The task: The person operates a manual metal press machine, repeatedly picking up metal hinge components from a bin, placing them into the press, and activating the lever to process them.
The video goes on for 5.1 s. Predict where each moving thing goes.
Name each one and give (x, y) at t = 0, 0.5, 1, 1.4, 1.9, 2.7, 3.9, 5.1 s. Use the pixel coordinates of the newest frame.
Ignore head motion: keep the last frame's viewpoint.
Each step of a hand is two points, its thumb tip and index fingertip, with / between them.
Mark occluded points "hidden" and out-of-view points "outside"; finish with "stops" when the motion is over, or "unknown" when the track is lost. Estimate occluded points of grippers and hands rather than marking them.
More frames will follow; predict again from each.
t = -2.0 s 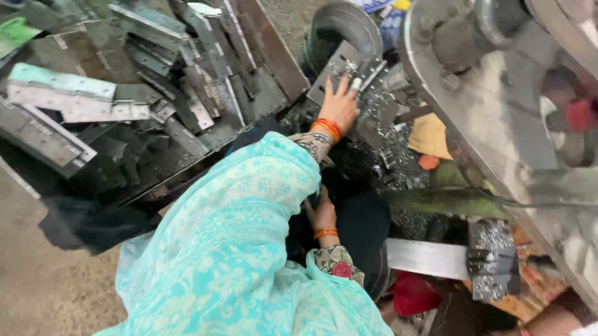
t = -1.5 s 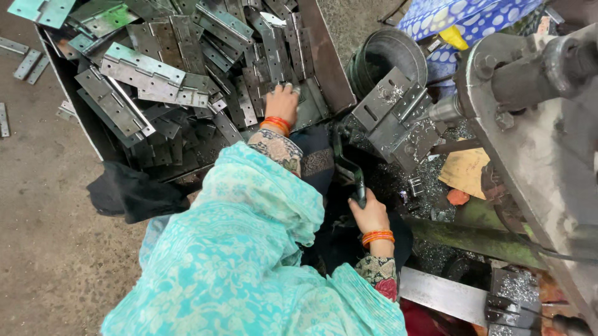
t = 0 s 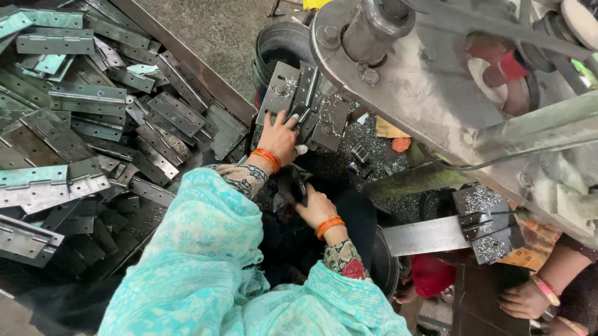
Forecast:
steel hinge with holes: (307, 86) (309, 83) (311, 74) hidden hidden hidden hidden hidden
steel hinge with holes: (303, 126) (297, 116) (297, 106) (299, 103) (300, 100) (304, 92) (292, 124) (297, 126)
left hand: (306, 148)/(296, 130) (288, 145)/(288, 139) (291, 142)/(292, 134) (294, 136)/(292, 133) (297, 127)/(295, 121) (300, 123)/(297, 115) (285, 151)/(280, 144) (295, 146)/(288, 132)
right hand: (297, 204)/(308, 185) (295, 203)/(308, 179) (287, 215)/(299, 194) (299, 201)/(309, 183) (292, 212)/(303, 190) (294, 204)/(304, 186) (290, 199)/(300, 184) (304, 157)/(305, 141)

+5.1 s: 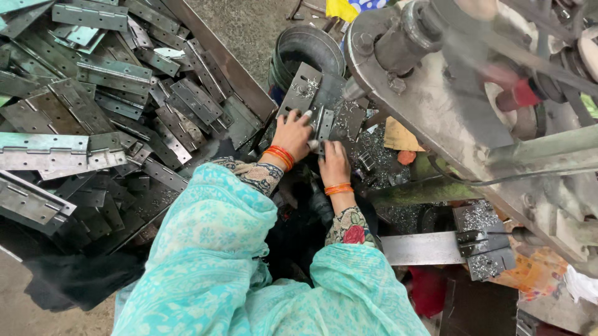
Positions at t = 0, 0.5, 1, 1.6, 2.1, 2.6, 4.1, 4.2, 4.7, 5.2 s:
dark bent metal press lever: (315, 185) (303, 187) (312, 179) (311, 180) (300, 189) (303, 196) (305, 181) stops
steel hinge with holes: (320, 126) (321, 116) (318, 110) (323, 98) (327, 98) (335, 90) (330, 93) stops
steel hinge with holes: hidden hidden hidden hidden hidden hidden (171, 112) (171, 112) (185, 107) (194, 115)
left hand: (313, 146)/(307, 131) (307, 141)/(308, 131) (308, 130)/(307, 127) (313, 122)/(312, 118) (317, 130)/(315, 125) (323, 120)/(318, 112) (192, 136)/(184, 120) (194, 135)/(184, 120) (210, 102)/(201, 92) (212, 118)/(212, 111)
right hand: (321, 158)/(323, 142) (295, 214)/(312, 189) (307, 198)/(318, 179) (305, 199)/(316, 181) (295, 214)/(309, 195) (297, 216)/(310, 195) (306, 206)/(317, 186) stops

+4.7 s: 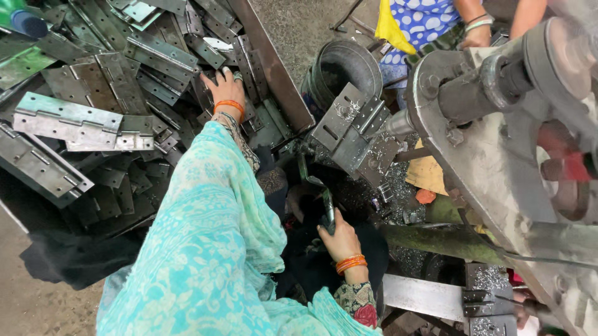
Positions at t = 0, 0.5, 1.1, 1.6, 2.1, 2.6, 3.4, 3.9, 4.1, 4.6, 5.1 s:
dark bent metal press lever: (326, 196) (325, 200) (323, 197) (325, 206) (331, 204) (320, 217) (319, 215) (324, 206) (315, 220) (330, 204) (316, 216)
steel hinge with holes: (215, 91) (222, 101) (262, 106) (349, 147) (350, 141) (360, 144) (359, 135) (359, 132) (360, 133) (364, 127) (365, 125)
left hand: (242, 93)/(234, 79) (240, 109)/(241, 101) (260, 115)/(273, 103) (338, 179)/(346, 174) (335, 164)/(335, 160) (340, 165)/(346, 156) (342, 155)/(340, 148) (345, 149)/(346, 144) (345, 150)/(347, 143) (352, 147)/(347, 138) (355, 140)/(351, 129)
right hand: (319, 227)/(336, 206) (316, 229)/(334, 208) (311, 225)/(330, 205) (314, 225)/(330, 205) (316, 226)/(332, 214) (303, 237)/(324, 220) (301, 238)/(323, 220) (310, 229)/(328, 211) (298, 240)/(320, 222) (319, 222)/(333, 212) (297, 236)/(320, 219)

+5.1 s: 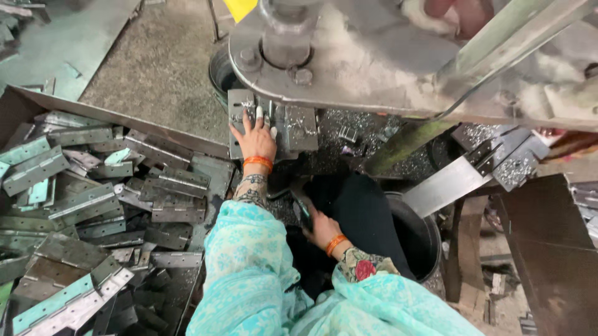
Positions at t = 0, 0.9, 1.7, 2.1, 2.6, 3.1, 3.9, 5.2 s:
dark bent metal press lever: (302, 205) (297, 187) (300, 197) (300, 197) (307, 204) (304, 197) (306, 205) (292, 192)
steel hinge with holes: (270, 112) (270, 135) (288, 137) (278, 139) (279, 133) (277, 122) (278, 112) (262, 108)
left hand: (273, 129)/(265, 124) (273, 160)/(269, 153) (264, 145)/(255, 134) (285, 166)/(275, 147) (281, 166)/(275, 152) (274, 148)/(273, 145) (278, 138)/(277, 133) (215, 175)/(204, 164)
right hand: (304, 230)/(310, 203) (303, 209)/(307, 193) (315, 150)/(322, 137) (294, 171)/(286, 155) (310, 233)/(315, 205) (312, 219)/(313, 194) (307, 229)/(313, 203) (302, 215)/(305, 194)

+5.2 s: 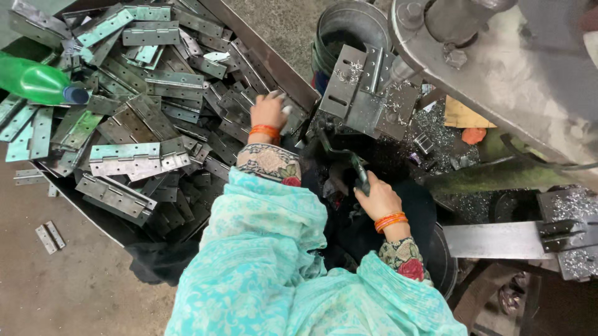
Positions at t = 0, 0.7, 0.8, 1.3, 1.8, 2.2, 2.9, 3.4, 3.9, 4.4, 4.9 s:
dark bent metal press lever: (357, 163) (356, 162) (356, 161) (362, 169) (362, 175) (356, 178) (356, 179) (362, 169) (357, 178) (356, 185) (359, 173)
steel hinge with holes: (256, 105) (233, 115) (229, 106) (367, 138) (369, 104) (374, 96) (376, 88) (380, 82) (382, 78) (384, 80) (374, 77)
left hand: (290, 109)/(284, 94) (244, 125)/(223, 109) (245, 121)/(230, 99) (362, 146)/(371, 140) (359, 128)/(364, 121) (359, 132)/(366, 119) (365, 115)/(362, 107) (366, 109)/(363, 106) (366, 107)/(364, 101) (372, 99)/(369, 91) (363, 112)/(357, 104)
right hand: (356, 190)/(367, 172) (353, 189)/(366, 170) (353, 190)/(366, 170) (355, 192)/(368, 172) (356, 198)/(371, 175) (348, 207)/(364, 186) (347, 206)/(364, 186) (357, 192)/(370, 174) (350, 202)/(366, 180) (348, 207)/(366, 188) (354, 196)/(367, 179)

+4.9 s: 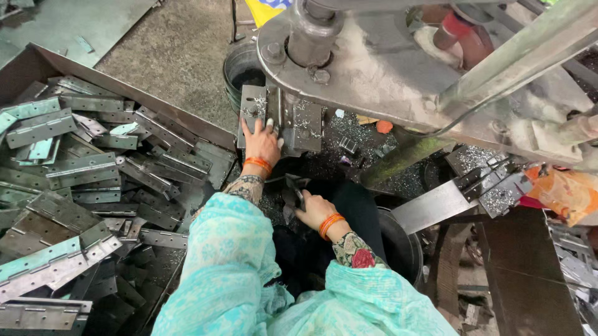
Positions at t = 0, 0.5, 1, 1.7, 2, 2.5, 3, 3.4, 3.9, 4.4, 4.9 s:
steel hinge with holes: (278, 107) (280, 131) (276, 145) (284, 137) (285, 135) (285, 131) (288, 127) (285, 115) (283, 109) (287, 101) (284, 99)
left hand: (281, 138)/(274, 132) (281, 159)/(273, 147) (276, 155)/(273, 149) (282, 152)/(275, 136) (285, 161)/(277, 146) (287, 157)/(280, 144) (282, 148)/(279, 142) (283, 136)/(281, 136) (281, 134)/(280, 133) (287, 133)/(284, 130) (285, 129)/(282, 126)
right hand: (299, 211)/(305, 193) (298, 212)/(305, 192) (302, 194)/(306, 175) (295, 166)/(290, 148) (297, 181)/(299, 153) (301, 214)/(308, 185) (298, 222)/(306, 198) (302, 206)/(309, 185) (299, 211)/(306, 188) (297, 223)/(306, 198) (298, 221)/(306, 196)

